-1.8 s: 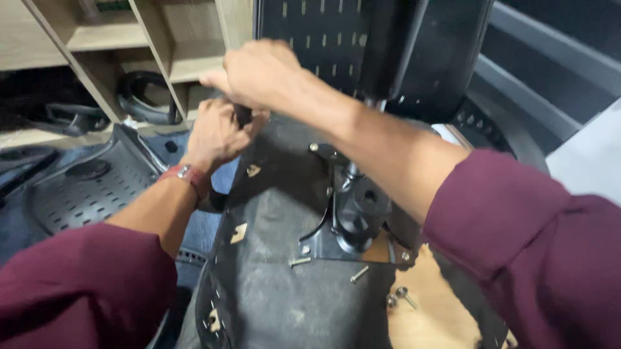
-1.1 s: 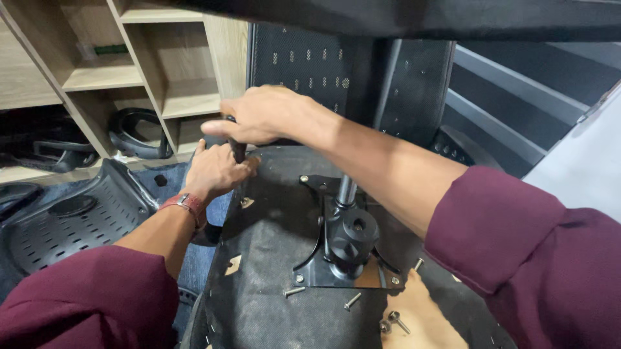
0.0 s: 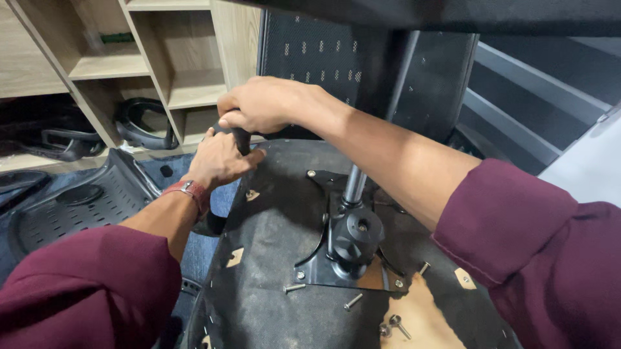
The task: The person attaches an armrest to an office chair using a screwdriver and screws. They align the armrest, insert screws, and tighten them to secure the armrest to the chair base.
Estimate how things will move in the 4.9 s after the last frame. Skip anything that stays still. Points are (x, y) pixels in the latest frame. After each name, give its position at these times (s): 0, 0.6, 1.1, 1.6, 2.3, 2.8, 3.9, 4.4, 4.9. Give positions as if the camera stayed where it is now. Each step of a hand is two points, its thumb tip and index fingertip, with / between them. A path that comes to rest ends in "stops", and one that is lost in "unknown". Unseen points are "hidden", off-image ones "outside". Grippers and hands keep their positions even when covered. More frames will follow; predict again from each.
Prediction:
left hand: (262, 154)/(248, 141) (262, 154)/(249, 164) (265, 155)/(247, 160) (268, 151)/(255, 142) (264, 152)/(248, 153) (265, 152)/(250, 148) (253, 164)/(256, 152) (253, 166)/(257, 156) (256, 162)/(258, 156)
right hand: (222, 125)/(227, 120) (228, 125)/(230, 117) (226, 123)/(235, 102) (220, 120)/(248, 118) (239, 134)/(229, 124) (225, 124)/(238, 107) (232, 118)/(218, 90) (237, 120)/(233, 98) (235, 116)/(231, 96)

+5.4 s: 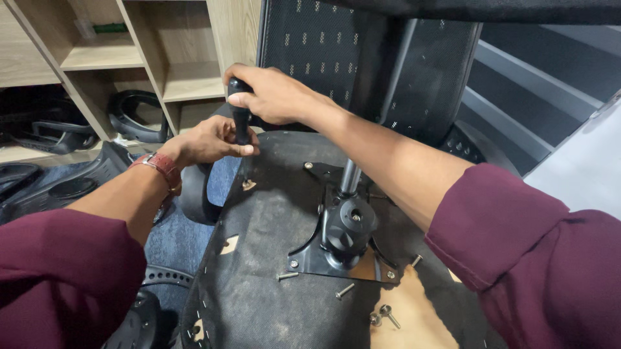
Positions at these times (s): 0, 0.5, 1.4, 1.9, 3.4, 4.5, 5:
left hand: (253, 153)/(258, 147) (252, 149)/(257, 144) (252, 154)/(259, 145) (253, 154)/(258, 144) (247, 181)/(252, 180) (253, 184)/(249, 180) (249, 179)/(248, 183)
right hand: (231, 99)/(229, 83) (232, 100)/(228, 81) (231, 104)/(233, 84) (235, 107)/(233, 86) (229, 112)/(260, 98) (233, 116)/(220, 89) (225, 107)/(225, 73)

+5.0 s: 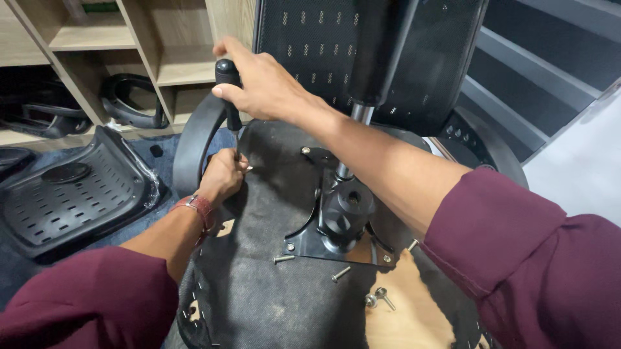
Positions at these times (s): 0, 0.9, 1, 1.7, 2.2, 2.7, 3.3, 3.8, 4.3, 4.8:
black-handled screwdriver: (233, 114) (241, 111) (245, 114) (278, 164) (293, 169) (301, 174) (319, 168) (326, 167) (332, 167) (327, 175)
screw with washer: (242, 165) (251, 161) (257, 166) (276, 233) (275, 234) (280, 237) (273, 233) (273, 245) (287, 256) (283, 255)
left hand: (244, 166)/(243, 170) (256, 162)/(250, 164) (263, 170)/(256, 171) (284, 239)/(276, 231) (284, 251)/(275, 229) (288, 241)/(281, 229) (280, 243)/(273, 226) (290, 260)/(281, 236) (301, 277)/(293, 243) (302, 273)/(289, 247)
right hand: (218, 90)/(217, 55) (222, 80)/(214, 47) (226, 87)/(219, 54) (269, 123)/(267, 101) (292, 123)/(289, 102) (301, 127)/(297, 107) (345, 116)/(346, 93) (343, 129)/(352, 107) (345, 132)/(356, 110) (341, 134)/(352, 112)

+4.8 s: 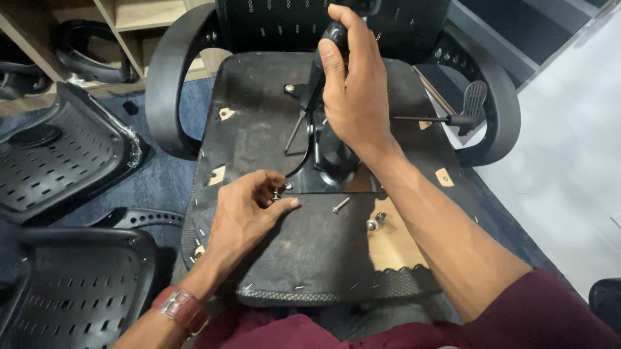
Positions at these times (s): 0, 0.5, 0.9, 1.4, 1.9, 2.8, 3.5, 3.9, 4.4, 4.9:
black-handled screwdriver: (311, 93) (309, 98) (319, 95) (374, 80) (430, 79) (470, 142) (397, 169) (366, 167) (350, 158) (351, 143)
screw with washer: (276, 194) (274, 190) (273, 187) (272, 180) (272, 180) (272, 180) (272, 180) (272, 180) hidden hidden
silver bolt: (407, 171) (407, 171) (407, 171) (407, 171) (407, 171) (433, 184) hidden hidden hidden hidden
left hand: (295, 204)/(280, 181) (272, 193)/(279, 179) (282, 200)/(279, 189) (396, 247)/(390, 194) (424, 216)/(414, 175) (435, 208)/(436, 191) (334, 232)/(352, 221) (282, 231)/(295, 223) (259, 195)/(275, 182) (274, 178)/(299, 159)
right hand: (324, 43)/(335, 14) (325, 41)/(331, 7) (346, 33)/(348, 2) (424, 25)/outside outside (569, 127)/(555, 111) (473, 144)/(464, 128) (440, 136)/(433, 116) (430, 117)/(424, 95) (432, 102)/(425, 78)

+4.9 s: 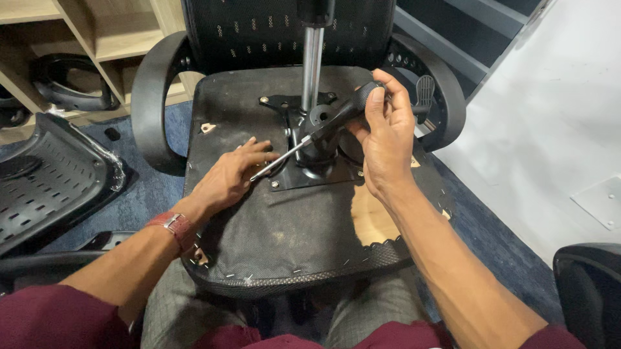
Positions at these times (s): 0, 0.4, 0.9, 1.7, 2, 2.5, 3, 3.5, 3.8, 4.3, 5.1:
black-handled screwdriver: (319, 132) (329, 118) (307, 120) (278, 128) (268, 134) (270, 129) (278, 124) (281, 129) (276, 132) (278, 128) (279, 119)
left hand: (257, 174)/(278, 155) (254, 153)/(269, 141) (270, 187)/(272, 168) (276, 193)/(272, 184) (263, 171)/(267, 156) (275, 169)/(278, 168) (278, 171)/(285, 165) (279, 168)/(291, 158) (276, 140)/(281, 146) (287, 152)/(294, 141) (315, 120)/(306, 130)
right hand: (378, 91)/(372, 75) (374, 78)/(374, 59) (316, 84)/(323, 52) (250, 106)/(273, 68) (238, 112)/(261, 68) (240, 90)/(248, 63) (258, 85)/(268, 59) (259, 94)/(279, 80) (260, 120)/(245, 114) (267, 134)/(263, 118) (245, 96)/(304, 88)

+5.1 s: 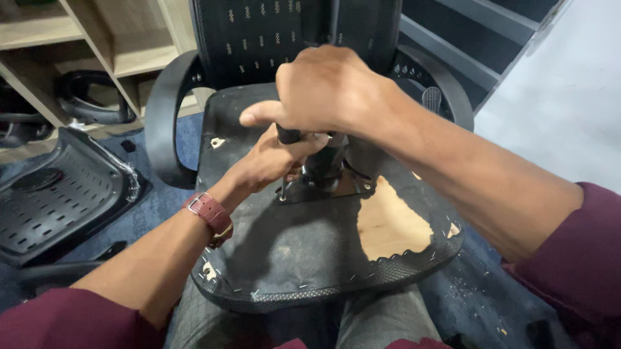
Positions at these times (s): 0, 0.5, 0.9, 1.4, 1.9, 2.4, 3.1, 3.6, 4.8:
left hand: (323, 138)/(314, 148) (320, 150)/(296, 159) (314, 156)/(294, 160) (316, 155)/(296, 160) (315, 158)/(287, 161) (314, 153)/(288, 160) (316, 151)/(290, 164) (317, 144)/(304, 147) (324, 151)/(300, 162)
right hand: (254, 117)/(312, 107) (247, 109)/(300, 98) (246, 104)/(270, 96) (245, 100)/(294, 98) (243, 102)/(291, 98) (244, 102)/(288, 92) (261, 127)/(273, 111) (253, 106)/(289, 95) (268, 125)/(274, 114)

